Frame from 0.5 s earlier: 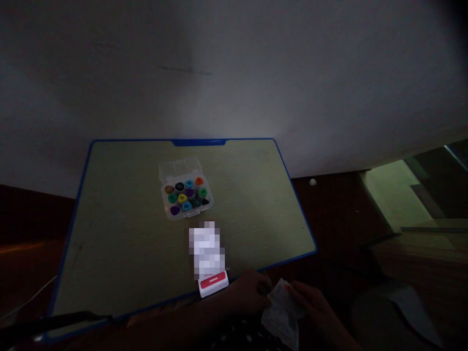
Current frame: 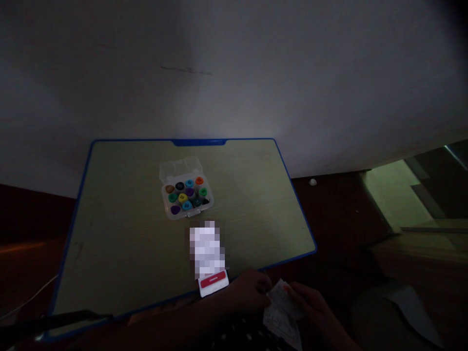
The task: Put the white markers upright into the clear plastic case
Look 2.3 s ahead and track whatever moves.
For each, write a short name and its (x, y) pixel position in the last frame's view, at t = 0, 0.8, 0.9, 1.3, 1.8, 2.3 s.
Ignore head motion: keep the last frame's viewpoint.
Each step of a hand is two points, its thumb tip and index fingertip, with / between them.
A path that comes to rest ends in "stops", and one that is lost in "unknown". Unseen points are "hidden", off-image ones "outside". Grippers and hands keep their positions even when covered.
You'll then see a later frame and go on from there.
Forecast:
left hand: (267, 308)/(275, 299) (268, 310)/(266, 311) (268, 309)/(265, 310) (269, 307)/(261, 307) (271, 305)/(263, 306) (272, 297)/(272, 298)
right hand: (288, 292)/(284, 293) (290, 288)/(291, 299) (290, 287)/(290, 298) (292, 291)/(289, 292) (289, 288)/(286, 291) (286, 302)/(280, 299)

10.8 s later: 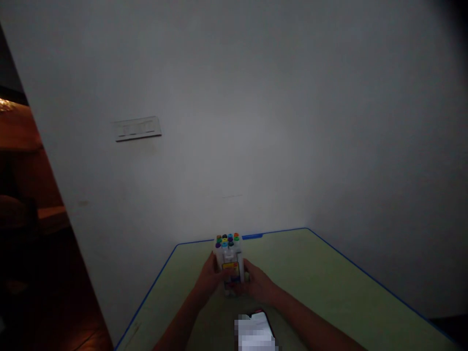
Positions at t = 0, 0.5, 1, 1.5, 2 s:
clear plastic marker case: (230, 265) (230, 268) (224, 277) stops
bunch of white markers with colored caps: (230, 260) (230, 266) (224, 276) stops
left hand: (235, 267)/(230, 251) (227, 266)/(212, 233) (227, 270)/(214, 235) (232, 285)/(225, 253) (237, 284)/(227, 254)
right hand: (232, 291)/(231, 268) (233, 300)/(229, 272) (223, 249)/(220, 235) (232, 266)/(222, 237) (230, 266)/(224, 244)

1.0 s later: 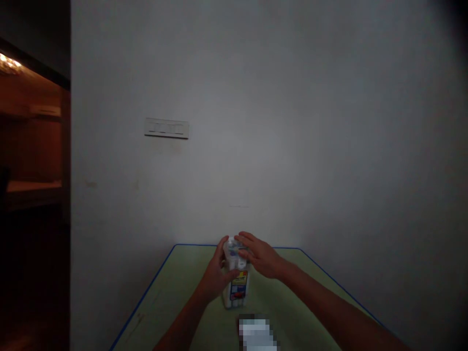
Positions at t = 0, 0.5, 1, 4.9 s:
clear plastic marker case: (236, 276) (234, 274) (237, 274) (248, 262)
bunch of white markers with colored caps: (236, 275) (234, 274) (237, 275) (248, 263)
left hand: (240, 269)/(228, 237) (245, 284)/(236, 255) (247, 284)/(236, 257) (233, 258)/(219, 239)
right hand: (238, 250)/(233, 237) (243, 268)/(236, 239) (244, 266)/(239, 246) (255, 281)/(250, 265)

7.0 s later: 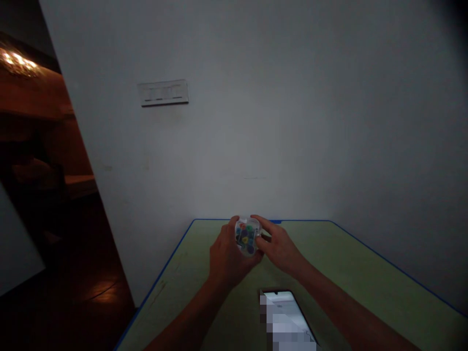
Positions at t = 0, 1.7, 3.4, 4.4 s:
clear plastic marker case: (249, 237) (250, 247) (272, 240) (283, 238)
bunch of white markers with colored caps: (248, 238) (251, 249) (257, 243) (242, 246)
left hand: (258, 249)/(238, 218) (210, 214)/(224, 221) (237, 239)/(236, 240) (232, 259)/(227, 237)
right hand: (256, 240)/(248, 218) (269, 262)/(258, 249) (283, 232)/(285, 217) (295, 239)/(292, 221)

